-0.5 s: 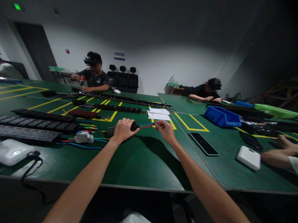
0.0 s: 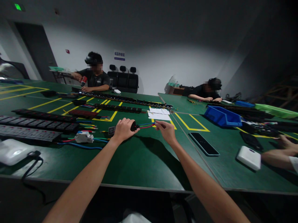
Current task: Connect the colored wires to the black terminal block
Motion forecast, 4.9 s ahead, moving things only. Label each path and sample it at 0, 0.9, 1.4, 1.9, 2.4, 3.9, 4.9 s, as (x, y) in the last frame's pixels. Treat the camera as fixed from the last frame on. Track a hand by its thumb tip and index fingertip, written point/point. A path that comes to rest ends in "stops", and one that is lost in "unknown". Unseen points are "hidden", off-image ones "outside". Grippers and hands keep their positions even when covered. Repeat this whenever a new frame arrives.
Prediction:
black socket block with colored wires: (126, 129) (126, 129) (126, 129) (126, 129) (131, 127) (102, 108) (102, 108)
black and copper terminal block with colored wires: (84, 114) (84, 114) (84, 114) (84, 114) (84, 114) (89, 112) (125, 123)
left hand: (139, 129)/(135, 123) (139, 129)/(135, 123) (139, 129)/(135, 123) (140, 132)/(137, 124) (146, 130)/(141, 122) (88, 116)/(94, 115) (129, 128)/(135, 125)
right hand: (156, 123)/(155, 122) (155, 124)/(154, 124) (156, 124)/(155, 126) (158, 126)/(155, 123) (165, 121)/(162, 121) (143, 140)/(138, 142) (151, 127)/(152, 127)

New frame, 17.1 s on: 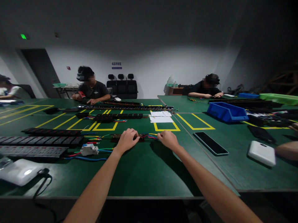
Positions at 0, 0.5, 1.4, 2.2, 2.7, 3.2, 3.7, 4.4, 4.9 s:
right hand: (159, 134)/(162, 141) (159, 132)/(161, 139) (159, 133)/(161, 140) (158, 134)/(160, 141) (158, 135)/(161, 143) (158, 135)/(161, 143) (160, 132)/(162, 139) (160, 128)/(161, 134) (159, 129)/(159, 135)

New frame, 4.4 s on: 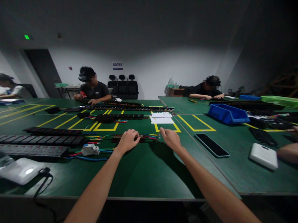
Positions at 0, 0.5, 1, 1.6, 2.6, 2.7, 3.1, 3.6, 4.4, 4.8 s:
right hand: (161, 129)/(161, 135) (160, 130)/(160, 136) (160, 132)/(162, 140) (159, 134)/(161, 142) (160, 131)/(161, 138) (158, 133)/(160, 140) (159, 130)/(160, 138) (159, 131)/(160, 139) (160, 131)/(161, 138) (159, 133)/(162, 141)

